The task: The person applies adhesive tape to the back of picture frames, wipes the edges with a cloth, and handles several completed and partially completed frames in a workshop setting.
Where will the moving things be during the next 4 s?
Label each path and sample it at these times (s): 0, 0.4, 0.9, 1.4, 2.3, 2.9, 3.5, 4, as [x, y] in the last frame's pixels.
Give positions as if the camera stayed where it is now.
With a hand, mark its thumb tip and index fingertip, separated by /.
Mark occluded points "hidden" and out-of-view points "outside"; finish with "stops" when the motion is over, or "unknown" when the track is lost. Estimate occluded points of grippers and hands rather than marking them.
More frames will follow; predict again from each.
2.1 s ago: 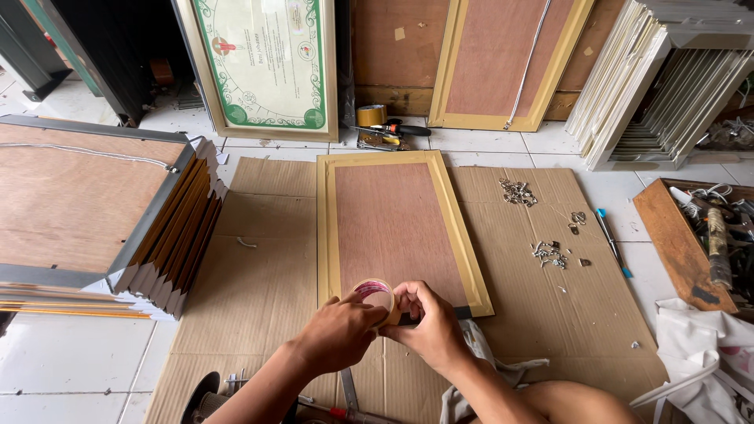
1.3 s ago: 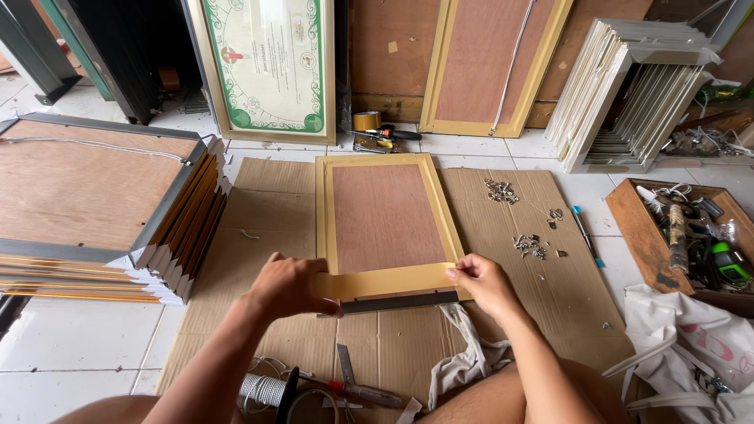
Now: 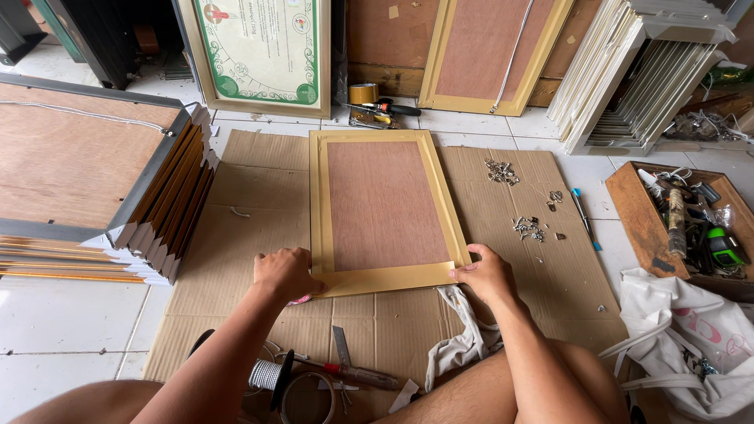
roll of tan adhesive tape: [299, 293] [299, 293] [300, 293] [290, 290] [272, 284] stops
small white wiping cloth: [463, 339] [463, 339] [463, 339] [434, 345] [394, 298] [334, 314] [398, 341] [409, 346]
left hand: [321, 288]/[309, 272] [320, 288]/[309, 272] [322, 291]/[310, 273] [323, 293]/[304, 270] [313, 285]/[308, 272] [330, 277]/[309, 269] [304, 279]/[308, 273] [311, 283]/[310, 271]
right hand: [454, 275]/[468, 249] [455, 278]/[468, 252] [444, 291]/[450, 271] [438, 320]/[435, 315] [381, 305]/[408, 266] [341, 298]/[344, 275] [410, 329]/[421, 299] [345, 347]/[337, 345]

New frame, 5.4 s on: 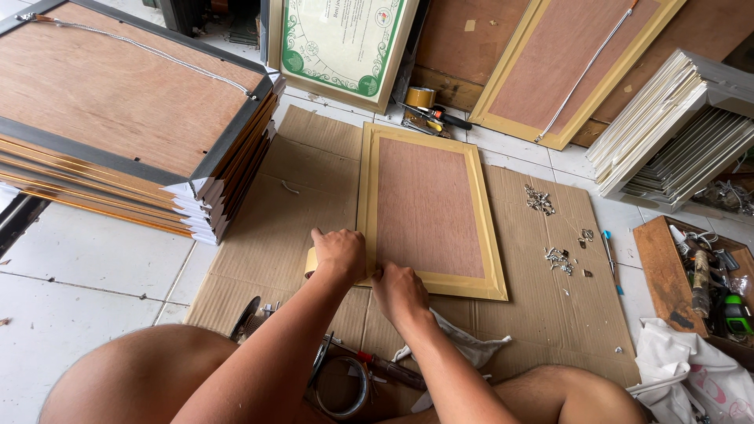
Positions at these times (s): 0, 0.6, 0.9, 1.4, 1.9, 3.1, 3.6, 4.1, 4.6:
roll of tan adhesive tape: [315, 263] [315, 263] [316, 261] [394, 272] [457, 291] [408, 345] stops
small white wiping cloth: [464, 343] [464, 343] [464, 343] [464, 343] [464, 343] [458, 317] [436, 292] [406, 285] [491, 296]
left hand: [359, 258]/[355, 256] [358, 256]/[356, 256] [355, 253]/[354, 255] [400, 264]/[396, 248] [457, 284]/[458, 263] [389, 319]/[399, 315] [353, 297]/[378, 271] [348, 307]/[375, 275] [349, 308]/[389, 279]
right hand: [381, 274]/[379, 280] [379, 272]/[376, 282] [372, 302]/[376, 313] [417, 294]/[416, 284] [463, 261]/[409, 273] [472, 313]/[456, 287] [424, 285]/[423, 282] [402, 297]/[387, 290] [477, 286]/[464, 285]

